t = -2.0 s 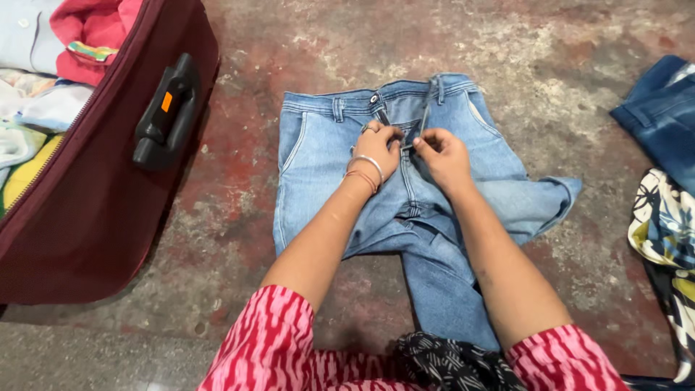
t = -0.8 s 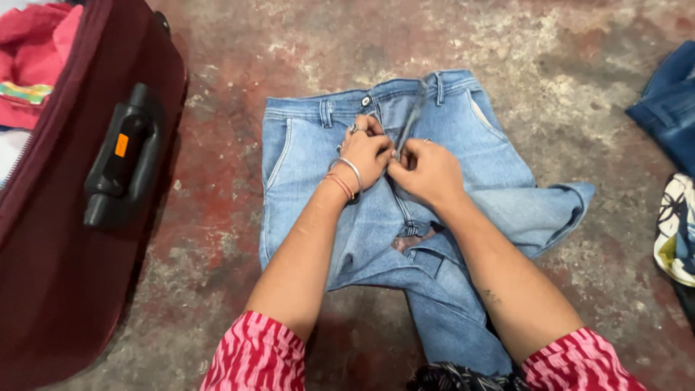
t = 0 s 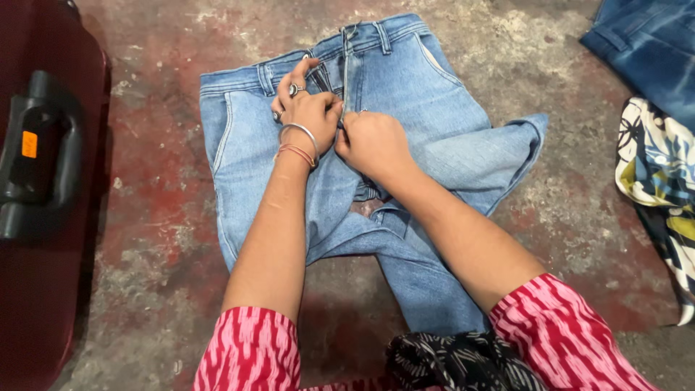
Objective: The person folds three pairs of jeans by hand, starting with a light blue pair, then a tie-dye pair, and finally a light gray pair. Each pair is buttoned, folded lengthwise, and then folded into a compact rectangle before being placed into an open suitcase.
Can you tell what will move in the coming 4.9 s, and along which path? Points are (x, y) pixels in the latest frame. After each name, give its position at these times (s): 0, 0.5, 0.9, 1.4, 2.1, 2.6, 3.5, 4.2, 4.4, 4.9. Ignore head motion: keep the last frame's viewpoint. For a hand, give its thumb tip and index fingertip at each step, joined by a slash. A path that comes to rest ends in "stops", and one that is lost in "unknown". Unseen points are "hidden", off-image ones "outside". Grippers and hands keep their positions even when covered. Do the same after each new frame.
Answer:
left hand: (340, 110)/(338, 111) (341, 119)/(326, 99) (340, 121)/(341, 110) (340, 122)/(343, 110) (340, 129)/(343, 116) (328, 131)/(330, 124) (330, 114)/(323, 93) (335, 119)/(334, 105) (339, 118)/(335, 99) (333, 110)/(329, 108)
right hand: (339, 133)/(352, 131) (341, 121)/(357, 130) (345, 104)/(360, 120) (345, 110)/(356, 120) (352, 105)/(358, 123) (354, 104)/(352, 120) (335, 122)/(350, 124) (343, 119)/(348, 132) (341, 112)/(354, 121) (333, 114)/(348, 119)

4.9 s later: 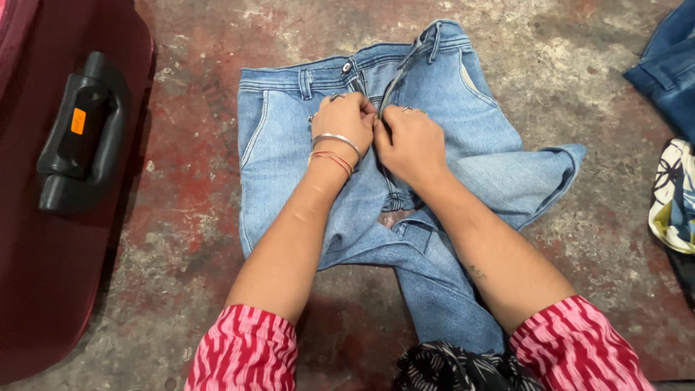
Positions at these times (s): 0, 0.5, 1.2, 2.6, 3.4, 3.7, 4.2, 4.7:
light blue jeans: (386, 191) (379, 194) (387, 205) (391, 189) stops
left hand: (372, 117)/(368, 115) (371, 108)/(367, 105) (345, 99)/(344, 78) (353, 82)/(343, 80) (362, 89)/(358, 95) (376, 102)/(358, 92) (371, 104)/(361, 92) (370, 102)/(363, 100)
right hand: (374, 121)/(388, 127) (370, 132)/(385, 132) (360, 178)/(381, 172) (360, 99)/(360, 88) (362, 87)/(370, 80) (369, 86)/(369, 77) (374, 97)/(376, 87) (376, 88)/(374, 84)

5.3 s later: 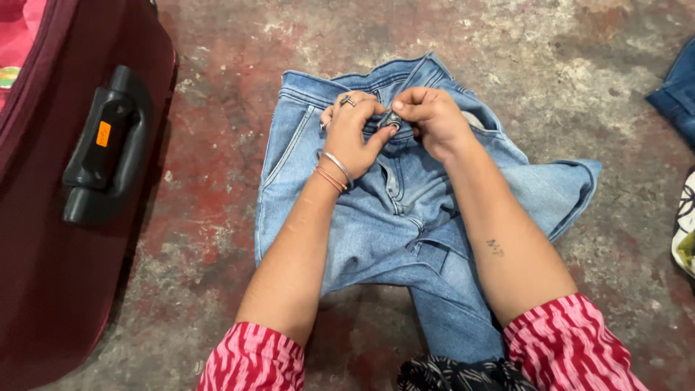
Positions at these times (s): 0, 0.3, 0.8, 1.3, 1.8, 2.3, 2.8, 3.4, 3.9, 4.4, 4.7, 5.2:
light blue jeans: (404, 215) (404, 215) (404, 217) (403, 216) (407, 214) (416, 224) (409, 170) (403, 159) (380, 140) (385, 144) (390, 147) (374, 150)
left hand: (394, 132)/(381, 113) (382, 113)/(373, 123) (369, 107)/(367, 120) (366, 105)/(361, 119) (388, 129)/(389, 103) (422, 192)/(416, 147) (379, 105)/(353, 73) (286, 117)/(242, 101) (270, 138)/(212, 132) (276, 136)/(227, 117) (292, 148)/(254, 113) (263, 258)/(274, 218)
right hand: (397, 105)/(399, 108) (390, 109)/(390, 109) (387, 116)/(389, 100) (521, 61)/(465, 40) (398, 110)/(395, 101) (432, 127)/(429, 120) (401, 308)/(425, 239) (584, 170)/(568, 155) (532, 149)/(512, 119) (522, 152)/(538, 117) (473, 199)/(475, 161) (437, 181)/(441, 164)

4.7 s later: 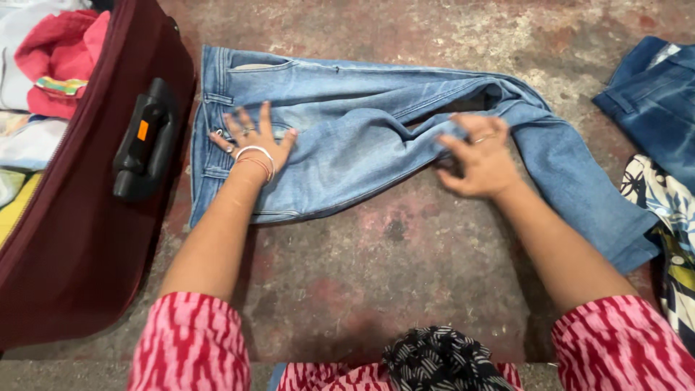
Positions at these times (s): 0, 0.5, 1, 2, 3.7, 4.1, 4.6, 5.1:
light blue jeans: (375, 133) (361, 132) (348, 159) (386, 127) (394, 40) (276, 130) (272, 115) (319, 97)
left hand: (294, 134)/(263, 106) (270, 220)/(279, 189) (243, 220)/(256, 209) (256, 102)/(250, 95) (102, 38)/(85, 5) (115, 61)/(85, 33) (310, 145)/(318, 127) (294, 34)/(296, 19)
right hand: (441, 173)/(441, 141) (412, 159)/(416, 146) (438, 186)/(443, 192) (400, 97)/(406, 89) (431, 48)/(418, 32) (304, 170)/(295, 156) (411, 140)/(435, 124) (399, 197)/(394, 174)

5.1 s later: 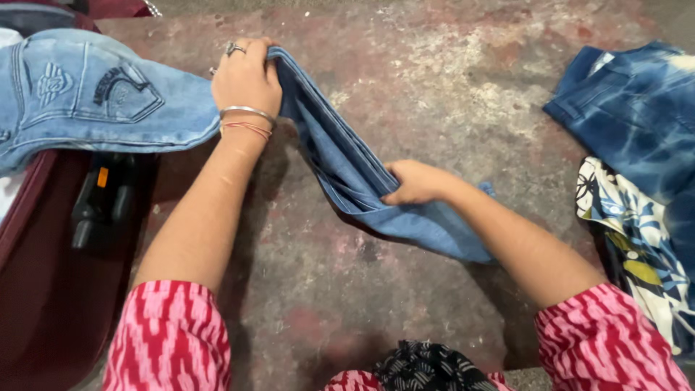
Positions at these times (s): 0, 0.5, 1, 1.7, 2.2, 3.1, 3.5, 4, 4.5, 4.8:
light blue jeans: (299, 114) (299, 45) (274, 125) (287, 165) (311, 167) (322, 165) (343, 158) (322, 163) (321, 156) (323, 152)
left hand: (270, 58)/(270, 44) (256, 54)/(273, 36) (243, 104)/(239, 93) (416, 163)/(413, 141) (403, 128)/(397, 126) (459, 162)/(459, 135) (472, 176)/(468, 137) (459, 162)/(451, 135) (445, 164)/(437, 133) (445, 164)/(438, 133)
right hand: (385, 201)/(378, 180) (556, 23)/outside (528, 118)/(523, 103) (550, 142)/(571, 131) (561, 126)/(571, 123) (549, 135)/(572, 132) (517, 126)/(545, 100) (519, 134)/(544, 115) (569, 142)/(592, 142) (526, 130)/(534, 123)

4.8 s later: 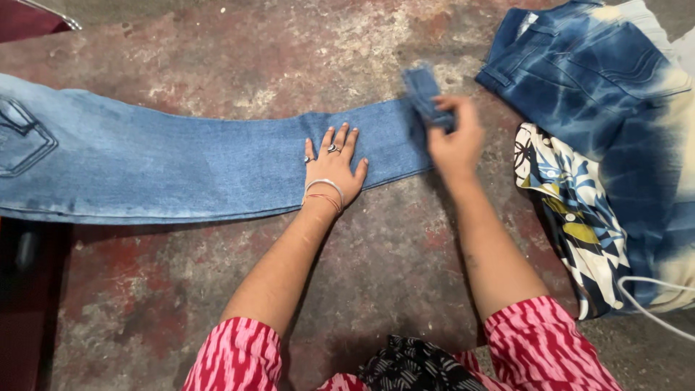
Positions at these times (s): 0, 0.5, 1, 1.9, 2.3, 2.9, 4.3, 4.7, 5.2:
light blue jeans: (223, 166) (210, 168) (209, 167) (203, 167) (202, 164) (185, 167) (231, 169) (228, 171) (211, 169)
left hand: (364, 162)/(353, 128) (364, 153)/(346, 122) (352, 144)/(346, 117) (360, 158)/(353, 129) (362, 157)/(352, 126) (302, 152)/(280, 120) (353, 168)/(348, 134) (338, 162)/(337, 138) (303, 165)/(288, 133)
right hand: (438, 119)/(444, 110) (371, 156)/(371, 127) (363, 148)/(365, 131) (348, 140)/(358, 114) (364, 134)/(388, 104) (379, 134)/(403, 107) (353, 135)/(357, 114) (333, 156)/(346, 127) (347, 157)/(346, 125)

